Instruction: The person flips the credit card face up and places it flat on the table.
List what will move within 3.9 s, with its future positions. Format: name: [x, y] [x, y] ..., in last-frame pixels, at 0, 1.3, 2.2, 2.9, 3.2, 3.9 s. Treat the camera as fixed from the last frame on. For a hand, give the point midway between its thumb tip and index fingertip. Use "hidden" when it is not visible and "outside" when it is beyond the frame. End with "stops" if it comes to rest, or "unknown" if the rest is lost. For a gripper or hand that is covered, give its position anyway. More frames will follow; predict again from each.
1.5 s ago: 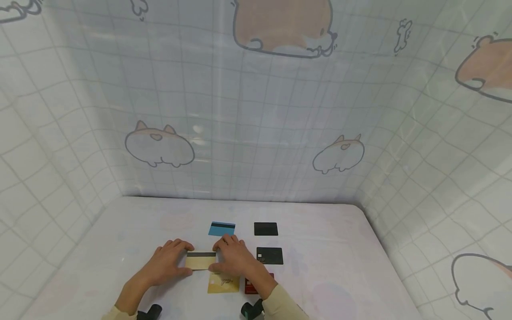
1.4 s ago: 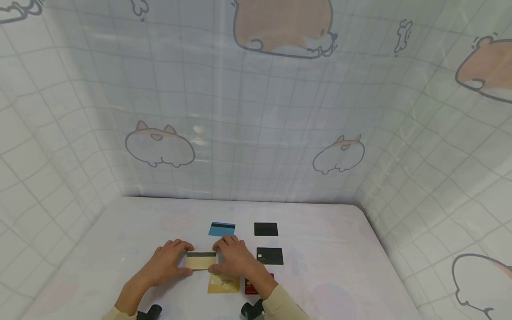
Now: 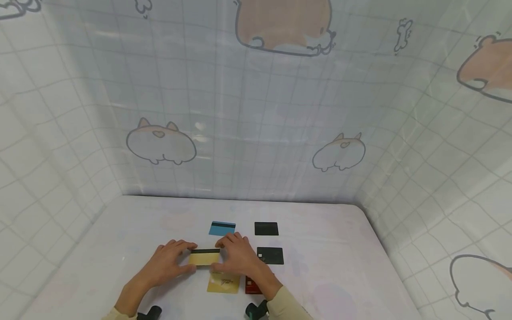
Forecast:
gold credit card: [205, 257] [208, 250] [208, 248] [207, 246] [207, 245] [211, 244]
left hand: [188, 260] [191, 260] [197, 261] [201, 262] [201, 262] [196, 249]
right hand: [205, 259] [204, 250] [200, 248] stops

